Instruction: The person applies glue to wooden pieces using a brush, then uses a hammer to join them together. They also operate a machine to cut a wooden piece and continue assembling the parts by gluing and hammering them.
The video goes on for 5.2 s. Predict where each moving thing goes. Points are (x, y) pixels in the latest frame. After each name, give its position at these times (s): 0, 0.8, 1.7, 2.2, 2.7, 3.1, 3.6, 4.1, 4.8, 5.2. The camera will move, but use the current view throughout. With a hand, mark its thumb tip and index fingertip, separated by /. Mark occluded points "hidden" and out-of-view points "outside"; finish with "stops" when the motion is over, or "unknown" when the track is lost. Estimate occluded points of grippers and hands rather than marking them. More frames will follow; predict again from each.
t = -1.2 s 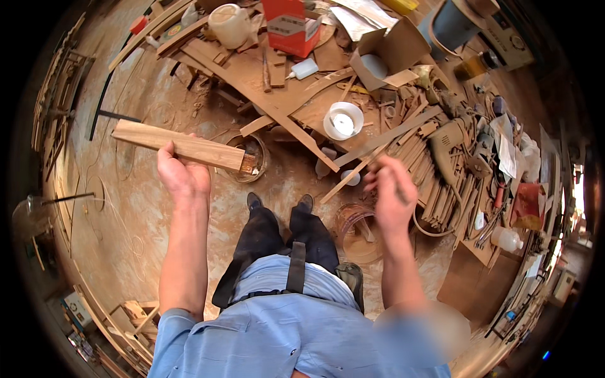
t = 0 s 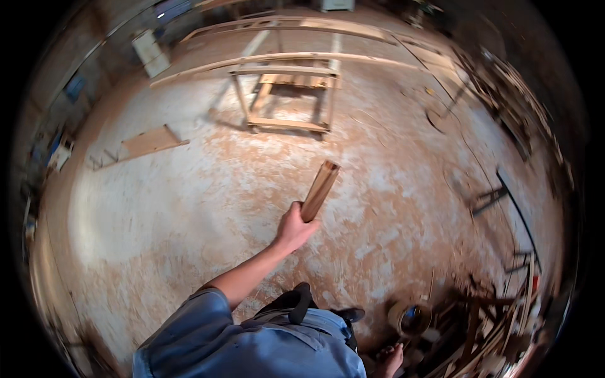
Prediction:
short wooden rail with tenon: (319, 193) (162, 241) (208, 259) (241, 268) (233, 304) (201, 311) outside (93, 321) (59, 230) (60, 202)
black-handled claw hammer: hidden hidden outside outside outside outside outside outside (123, 372) (123, 305)
left hand: (317, 221)/(306, 211) (167, 258)/(162, 255) (207, 243)/(208, 238) (225, 273)/(228, 268) (219, 294)/(222, 287) (190, 300)/(189, 297) outside (93, 327)/(96, 324) (58, 229)/(60, 226) (58, 201)/(60, 200)
right hand: (400, 345)/(392, 345) (311, 174)/(309, 173) (207, 332)/(206, 328) (152, 326)/(152, 323) (125, 330)/(126, 328) (112, 373)/(111, 373) outside outside (110, 364)/(115, 366) (116, 293)/(112, 298)

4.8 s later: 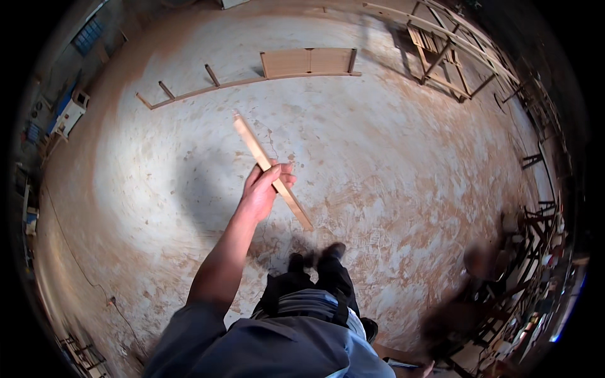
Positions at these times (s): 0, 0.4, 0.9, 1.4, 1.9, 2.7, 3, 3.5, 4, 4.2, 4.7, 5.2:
short wooden rail with tenon: (271, 172) (221, 109) (257, 47) (280, 26) (284, 33) (299, 24) (304, 24) (298, 25) (303, 31) (302, 33) (303, 40) (303, 39)
black-handled claw hammer: (406, 365) (395, 269) (368, 155) (372, 126) (376, 101) (356, 111) (348, 98) (314, 87) (318, 92) (311, 92) (307, 86) (309, 86)
left hand: (275, 169)/(277, 161) (212, 105)/(214, 104) (259, 51)/(257, 48) (280, 29)/(277, 29) (286, 34)/(284, 32) (300, 26)/(300, 21) (302, 27)/(306, 22) (299, 26)/(300, 24) (301, 32)/(305, 29) (301, 35)/(305, 32) (302, 42)/(305, 39) (302, 40)/(305, 38)
right hand: (435, 355)/(429, 355) (396, 254)/(395, 265) (357, 144)/(363, 151) (368, 115)/(375, 123) (370, 94)/(376, 97) (347, 93)/(349, 100) (338, 78)/(341, 82) (312, 70)/(313, 74) (318, 75)/(317, 78) (311, 74)/(310, 78) (305, 68)/(305, 70) (307, 68)/(307, 70)

